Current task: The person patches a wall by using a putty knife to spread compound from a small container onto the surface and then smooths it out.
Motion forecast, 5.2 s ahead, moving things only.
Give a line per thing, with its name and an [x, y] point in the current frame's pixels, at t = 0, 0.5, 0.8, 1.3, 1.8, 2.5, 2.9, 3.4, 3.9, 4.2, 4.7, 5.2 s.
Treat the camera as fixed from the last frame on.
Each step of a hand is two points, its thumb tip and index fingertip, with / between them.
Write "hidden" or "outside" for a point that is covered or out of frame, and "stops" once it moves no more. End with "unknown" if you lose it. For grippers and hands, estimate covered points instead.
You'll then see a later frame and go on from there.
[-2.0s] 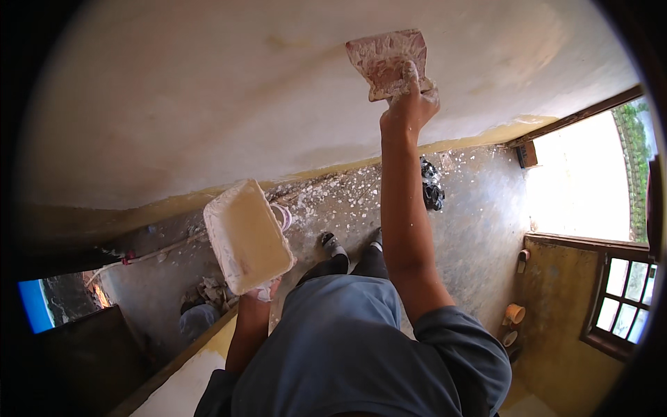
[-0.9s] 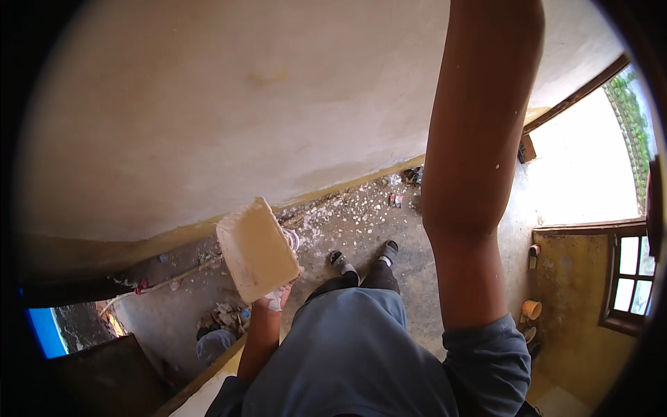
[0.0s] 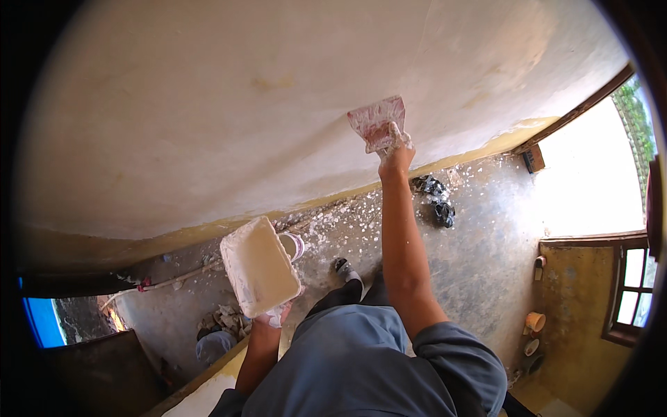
rectangular plastic tray of wall compound: [261, 267] [263, 270] [270, 265] [296, 265] [303, 267] [313, 259] [314, 258] hidden hidden hidden hidden [320, 250]
wide putty knife: [378, 123] [391, 150] [388, 112] [421, 112] [436, 76] [386, 76] [449, 31] [430, 33] [460, 12] [396, 7] outside outside
left hand: [248, 278]/[270, 253] [248, 279]/[271, 255] [255, 275]/[276, 253] [281, 278]/[303, 252] [286, 283]/[303, 254] [300, 283]/[317, 251] [303, 285]/[319, 254] unknown
right hand: [394, 125]/[393, 126] [402, 151]/[398, 144] [401, 115]/[406, 111] [430, 118]/[435, 112] [447, 82]/[447, 82] [395, 76]/[403, 72] [448, 35]/[458, 41] [442, 33]/[454, 35] [460, 8]/[468, 17] outside unknown

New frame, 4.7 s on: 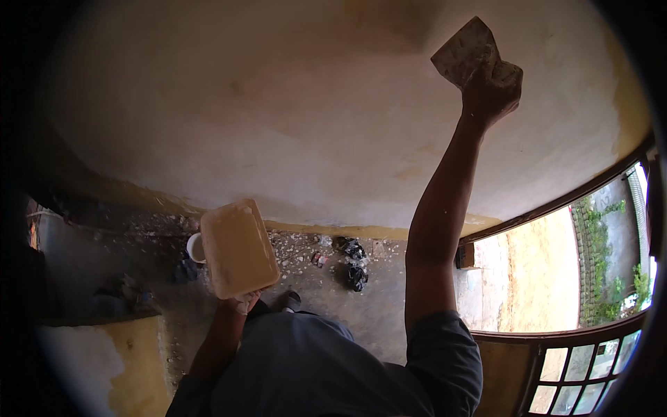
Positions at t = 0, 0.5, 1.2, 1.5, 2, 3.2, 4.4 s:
rectangular plastic tray of wall compound: hidden [238, 248] [239, 247] [243, 245] hidden [190, 226] [186, 235]
wide putty knife: [467, 54] [428, 22] outside [514, 9] [334, 8] outside hidden
right hand: [468, 43]/[476, 56] [441, 11]/[461, 14] outside outside outside/[354, 5] [418, 3]/[418, 6] outside

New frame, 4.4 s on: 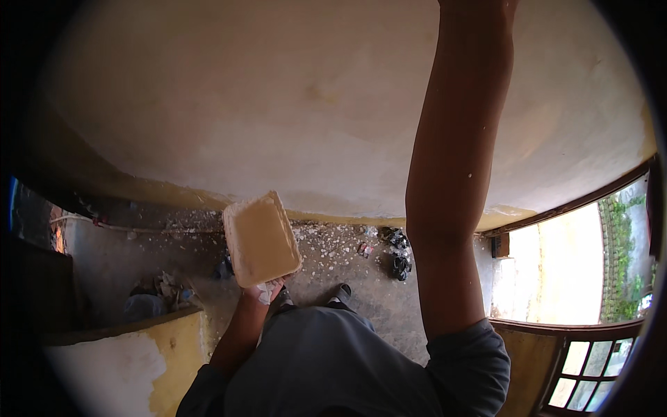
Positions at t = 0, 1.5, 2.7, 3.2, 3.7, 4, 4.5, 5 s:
rectangular plastic tray of wall compound: [262, 240] [268, 238] [282, 236] [287, 237] [279, 240] [271, 243] [261, 244] [270, 244]
wide putty knife: hidden [378, 153] [402, 172] [556, 47] [410, 150] [369, 193] [438, 146] [465, 127]
left hand: [240, 250]/[269, 232] [247, 247]/[276, 235] [262, 242]/[285, 229] [263, 244]/[292, 227] [261, 251]/[287, 239] [251, 254]/[278, 240] [247, 247]/[271, 231] [255, 255]/[280, 238]
right hand: outside [390, 159]/[388, 157] [416, 170]/[412, 167] [566, 23]/[560, 20] [418, 159]/[413, 158] [376, 200]/[380, 197] [453, 152]/[453, 151] [486, 133]/[480, 134]

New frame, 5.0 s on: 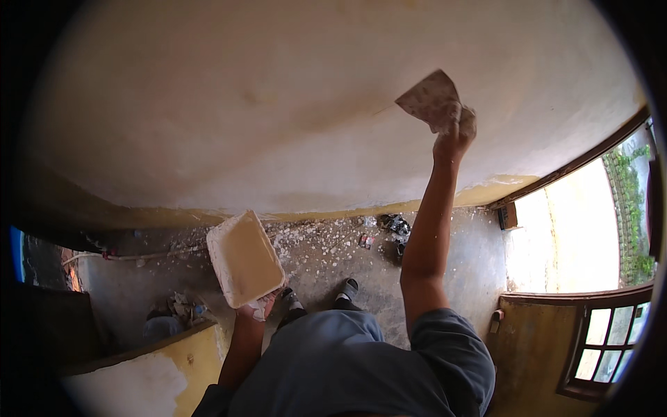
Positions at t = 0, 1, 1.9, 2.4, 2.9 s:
rectangular plastic tray of wall compound: [245, 260] [256, 260] [253, 269] stops
wide putty knife: [430, 101] [399, 114] [355, 147] [351, 161] [354, 142]
right hand: [455, 103]/[450, 106] [409, 119]/[418, 116] [365, 150]/[370, 148] [359, 166]/[364, 164] [362, 144]/[369, 149]

